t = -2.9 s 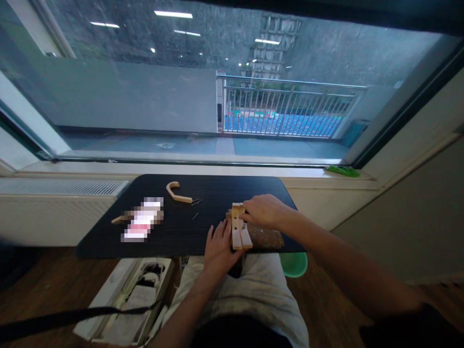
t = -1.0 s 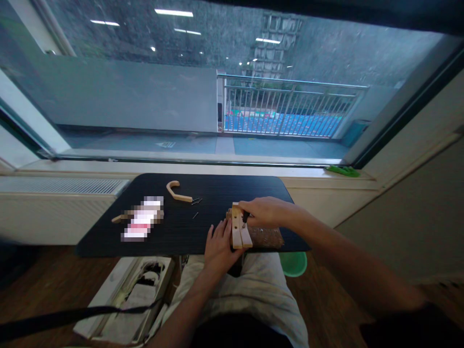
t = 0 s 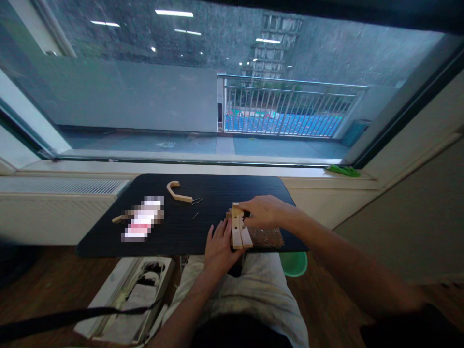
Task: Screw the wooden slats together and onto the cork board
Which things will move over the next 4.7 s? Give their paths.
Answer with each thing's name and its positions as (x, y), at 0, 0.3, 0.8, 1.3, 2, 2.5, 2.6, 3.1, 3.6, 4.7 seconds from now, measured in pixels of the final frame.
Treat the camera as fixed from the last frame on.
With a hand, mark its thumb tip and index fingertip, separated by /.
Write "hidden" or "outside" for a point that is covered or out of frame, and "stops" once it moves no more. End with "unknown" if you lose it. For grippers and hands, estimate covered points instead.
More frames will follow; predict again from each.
small black screwdriver: (246, 214) (246, 214) (245, 213) (245, 213) (252, 206) (261, 216) (259, 217) (252, 210) (245, 214) (246, 216)
right hand: (242, 220)/(238, 215) (239, 220)/(237, 213) (241, 216)/(243, 216) (239, 214)/(244, 215) (245, 206)/(247, 210) (257, 209)/(258, 215) (257, 210)/(258, 215) (243, 210)/(244, 211) (239, 202)/(240, 214) (241, 206)/(235, 208)

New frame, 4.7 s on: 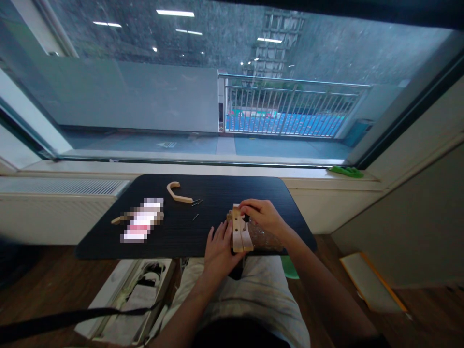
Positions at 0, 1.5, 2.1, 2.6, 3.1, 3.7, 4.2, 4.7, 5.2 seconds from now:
right hand: (242, 208)/(236, 209) (247, 214)/(237, 204) (252, 211)/(241, 208) (252, 213)/(240, 207) (249, 214)/(241, 207) (248, 214)/(240, 207) (246, 213)/(241, 208) stops

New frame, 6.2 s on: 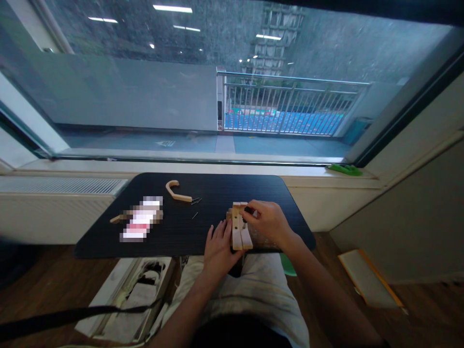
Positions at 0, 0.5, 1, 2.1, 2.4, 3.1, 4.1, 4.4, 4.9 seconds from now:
right hand: (241, 211)/(246, 215) (243, 208)/(246, 214) (251, 215)/(243, 199) (251, 214)/(246, 206) (250, 214)/(245, 207) (248, 214)/(244, 207) stops

